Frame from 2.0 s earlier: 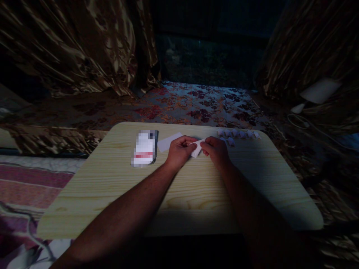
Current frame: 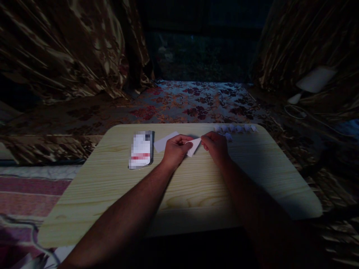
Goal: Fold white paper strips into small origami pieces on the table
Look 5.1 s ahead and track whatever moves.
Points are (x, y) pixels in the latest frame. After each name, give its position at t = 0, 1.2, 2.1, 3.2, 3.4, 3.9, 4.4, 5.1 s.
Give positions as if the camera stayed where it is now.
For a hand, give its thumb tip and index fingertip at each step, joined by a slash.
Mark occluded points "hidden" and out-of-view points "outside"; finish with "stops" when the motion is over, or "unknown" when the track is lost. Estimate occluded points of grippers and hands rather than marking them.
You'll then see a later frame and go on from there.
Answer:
right hand: (202, 137)/(203, 143) (198, 141)/(200, 147) (194, 147)/(197, 151) (192, 151)/(194, 155) (193, 151)/(194, 155) (193, 152)/(194, 156) stops

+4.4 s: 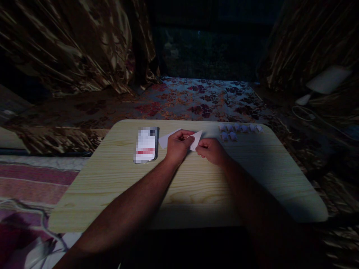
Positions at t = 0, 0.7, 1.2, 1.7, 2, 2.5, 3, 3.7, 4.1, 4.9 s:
folded white paper piece: (196, 139) (196, 139) (197, 140) (197, 141) (197, 141) (198, 143) (198, 145) (199, 144) (203, 141) (197, 144)
right hand: (197, 150)/(198, 153) (196, 151)/(198, 153) (197, 148)/(200, 153) (198, 146)/(199, 152) (200, 144)/(200, 151) (202, 142)/(202, 149) (204, 140)/(204, 147) (203, 140)/(204, 145) (207, 136)/(210, 143) (200, 141)/(198, 143)

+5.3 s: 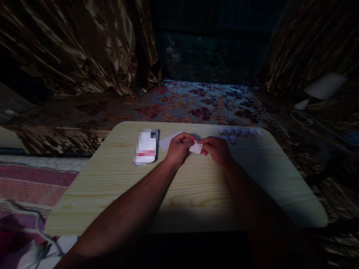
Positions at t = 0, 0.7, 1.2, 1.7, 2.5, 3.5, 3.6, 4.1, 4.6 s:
right hand: (202, 146)/(197, 144) (202, 146)/(198, 139) (201, 144)/(203, 148) (200, 143)/(201, 146) stops

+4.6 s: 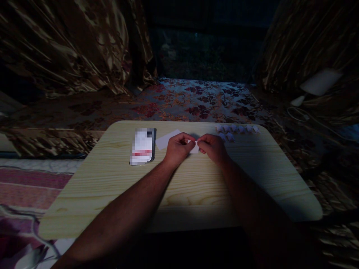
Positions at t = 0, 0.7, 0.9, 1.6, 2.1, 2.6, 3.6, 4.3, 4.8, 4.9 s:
left hand: (197, 142)/(195, 141) (198, 141)/(192, 142) (197, 141)/(193, 141) (196, 141)/(192, 141) (195, 141)/(193, 141) (198, 143)/(192, 148) (200, 146)/(193, 146) (198, 147)/(192, 148) (198, 147)/(195, 144) (197, 147)/(196, 143)

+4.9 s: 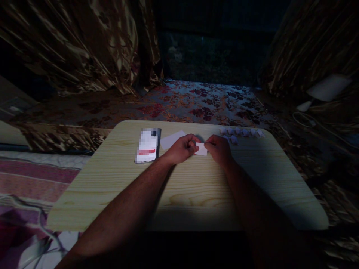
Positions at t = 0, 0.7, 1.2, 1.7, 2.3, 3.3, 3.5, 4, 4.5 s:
folded white paper piece: (201, 149) (202, 147) (200, 143) (197, 141) (199, 146) (199, 149) stops
left hand: (201, 148)/(200, 144) (200, 148)/(199, 141) (202, 146)/(197, 146) (198, 139)/(193, 141) (200, 142)/(196, 144) (201, 145)/(198, 146) (202, 145)/(198, 147) (203, 147)/(199, 147) (204, 151)/(201, 142)

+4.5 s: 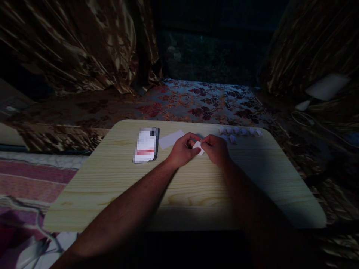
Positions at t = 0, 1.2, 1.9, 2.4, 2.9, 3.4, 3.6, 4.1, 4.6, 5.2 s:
left hand: (202, 150)/(200, 141) (201, 154)/(202, 142) (199, 150)/(199, 140) (198, 148)/(198, 141) (197, 146)/(196, 139) (198, 142)/(196, 143) stops

